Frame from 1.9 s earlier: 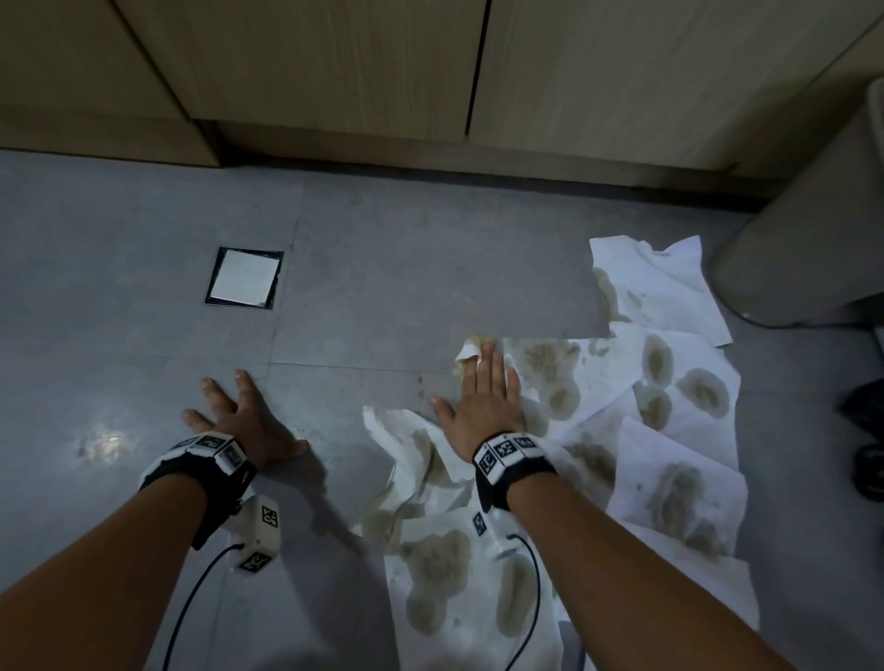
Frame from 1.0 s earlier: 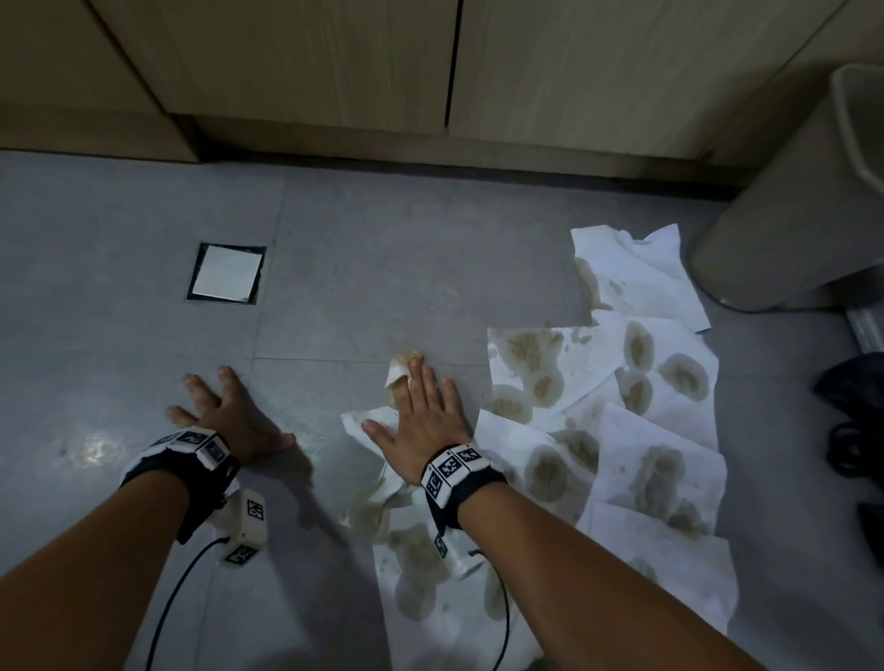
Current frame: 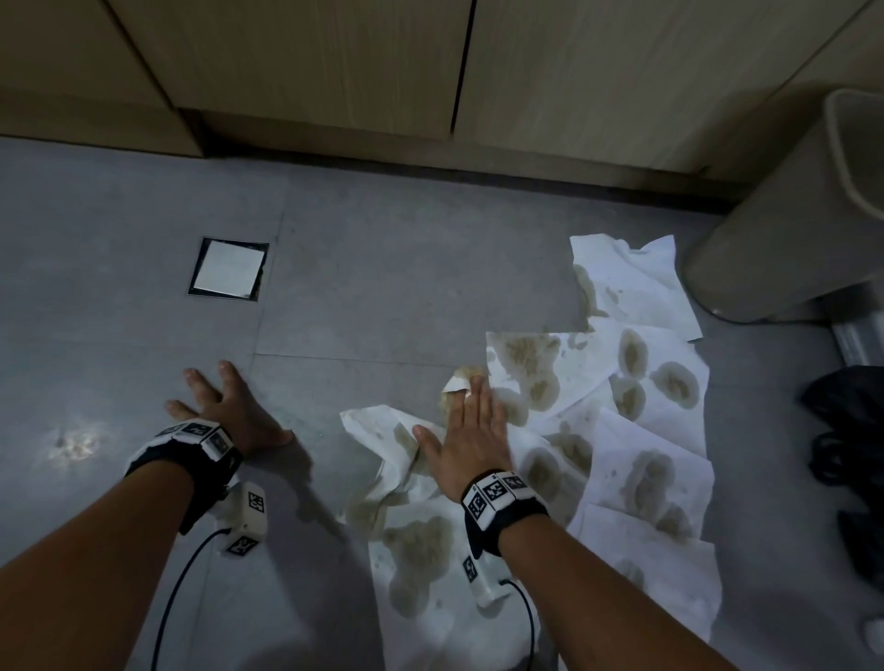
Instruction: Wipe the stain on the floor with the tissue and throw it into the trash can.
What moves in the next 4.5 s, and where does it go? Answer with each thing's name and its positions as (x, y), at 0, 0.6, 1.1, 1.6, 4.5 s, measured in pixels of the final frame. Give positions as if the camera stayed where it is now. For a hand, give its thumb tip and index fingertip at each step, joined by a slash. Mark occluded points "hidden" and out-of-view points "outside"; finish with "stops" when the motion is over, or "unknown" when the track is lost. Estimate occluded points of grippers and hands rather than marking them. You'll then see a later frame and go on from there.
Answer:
small soiled tissue wad: (461, 383) (420, 384) (386, 389) (444, 390) hidden
crumpled stained white tissue: (388, 457) (388, 457) (388, 457) (388, 457) (417, 494)
left hand: (296, 436)/(227, 362) (295, 436)/(226, 363) (291, 439)/(225, 365) (291, 438)/(225, 364) (294, 420)/(241, 378)
right hand: (417, 425)/(461, 386) (371, 428)/(422, 384) (347, 447)/(389, 394) (410, 435)/(447, 393) (392, 402)/(406, 382)

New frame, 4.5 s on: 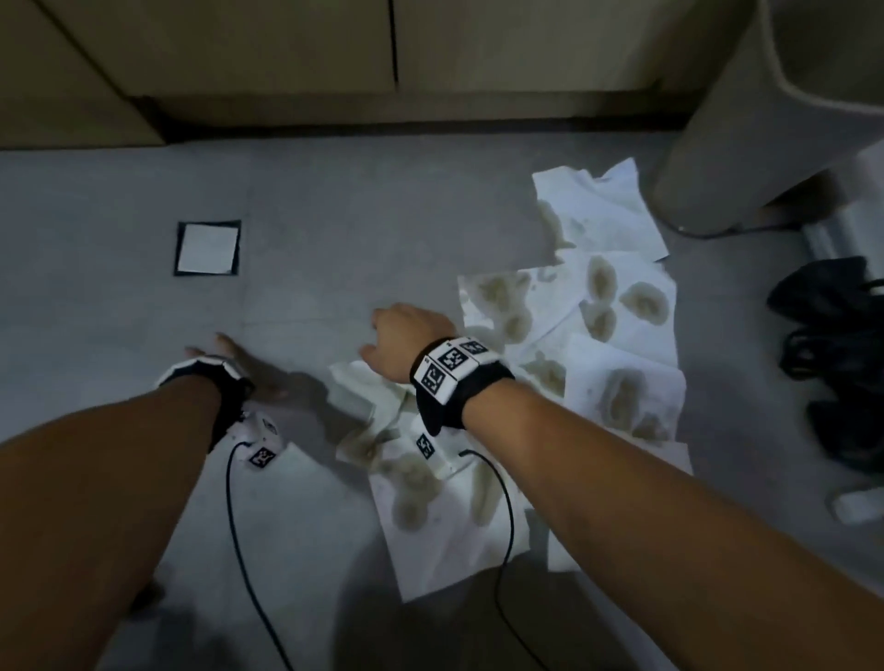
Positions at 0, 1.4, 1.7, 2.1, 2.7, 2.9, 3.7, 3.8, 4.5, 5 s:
crumpled stained white tissue: (373, 401) (411, 385) (389, 389) (413, 380) (415, 382) (422, 381) (395, 401) (416, 396) (448, 346) (427, 341)
left hand: (290, 380)/(240, 351) (281, 462)/(209, 388) stops
right hand: (365, 343)/(379, 326) (398, 442)/(414, 387) (367, 449)/(385, 393) (386, 432)/(412, 381) (379, 434)/(411, 382) (385, 434)/(417, 382) (363, 461)/(391, 402) (385, 451)/(410, 396) (424, 380)/(460, 340) (412, 373)/(443, 335)

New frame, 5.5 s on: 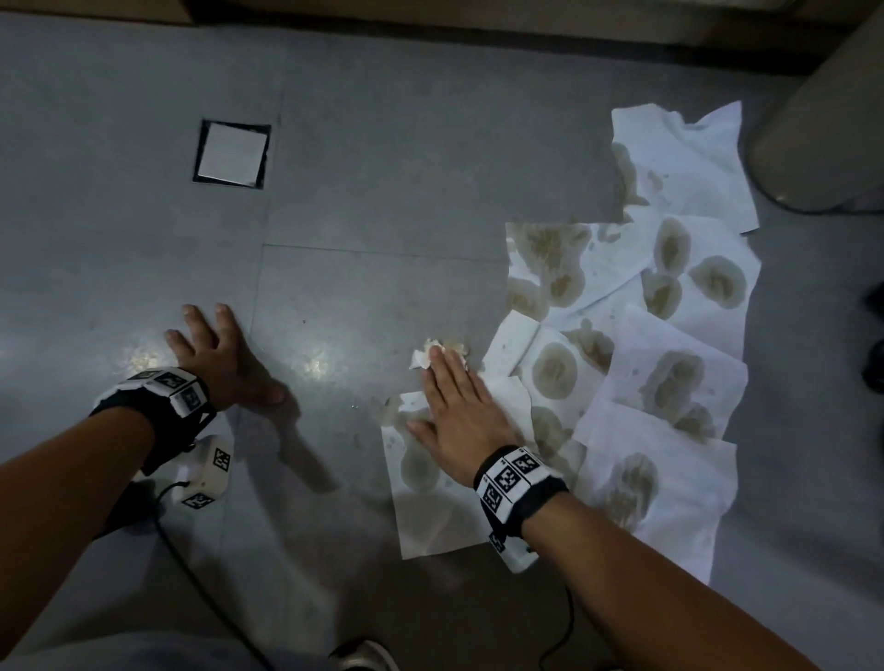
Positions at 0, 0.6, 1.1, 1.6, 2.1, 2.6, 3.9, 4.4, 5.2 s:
crumpled stained white tissue: (438, 356) (439, 364) (404, 369) (467, 337) (411, 375) (352, 429) hidden hidden hidden
right hand: (408, 413)/(430, 360) (392, 419)/(431, 363) (354, 435)/(388, 379) (434, 385)/(471, 341) (369, 435)/(400, 378) (331, 510)/(340, 435) unknown

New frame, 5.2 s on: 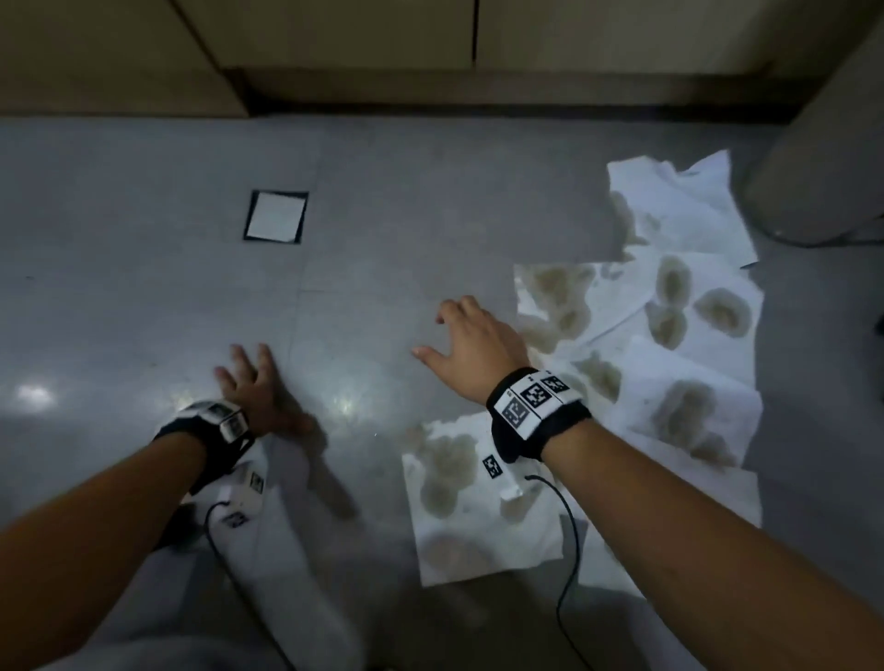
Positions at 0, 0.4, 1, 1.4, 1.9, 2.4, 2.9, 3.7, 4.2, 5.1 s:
white tissue with two brown stains: (481, 498) (471, 494) (447, 460) (454, 461) (449, 445) (435, 439) (425, 433) (371, 432) (363, 438) (426, 422)
right hand: (413, 348)/(440, 324) (415, 486)/(418, 440) (469, 450)/(457, 438) (453, 458)/(451, 434) (453, 446)/(442, 422) (468, 478)/(435, 426) (401, 488)/(422, 428) (351, 497)/(370, 429) (349, 506)/(362, 439) (394, 477)/(425, 418)

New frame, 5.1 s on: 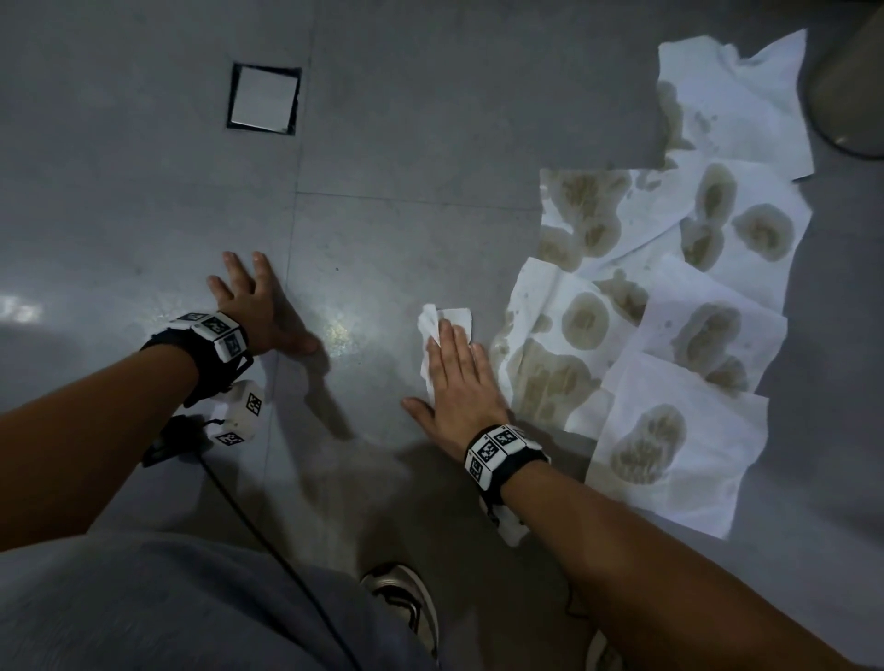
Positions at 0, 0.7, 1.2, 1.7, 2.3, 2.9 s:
white tissue with two brown stains: (442, 339) (363, 349) (476, 308) (497, 263) (521, 224) (526, 179)
left hand: (320, 353)/(258, 259) (317, 342)/(256, 258) (318, 342)/(256, 257) (318, 340)/(256, 258) (431, 240)/(400, 168) (476, 251)/(394, 174)
right hand: (405, 394)/(436, 337) (342, 418)/(359, 353) (430, 351)/(471, 302) (451, 310)/(493, 265) (476, 272)/(513, 229) (482, 220)/(520, 177)

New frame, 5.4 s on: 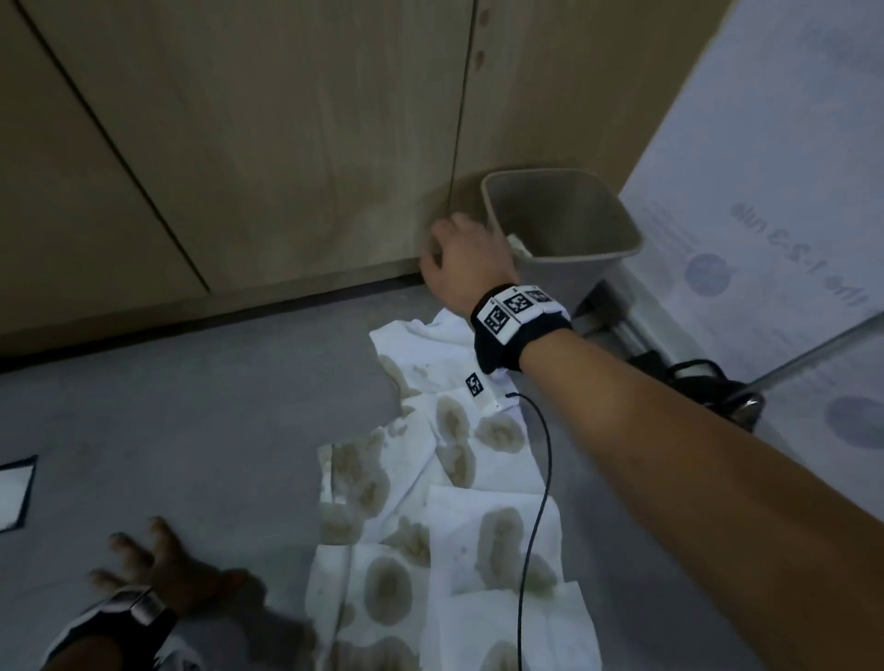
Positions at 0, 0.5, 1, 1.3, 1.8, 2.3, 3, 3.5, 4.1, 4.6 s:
white tissue with blotchy brown stains: (373, 473) (373, 473) (352, 475) (333, 477) (345, 456) (338, 464) (360, 453) (344, 435) (358, 425) (386, 416)

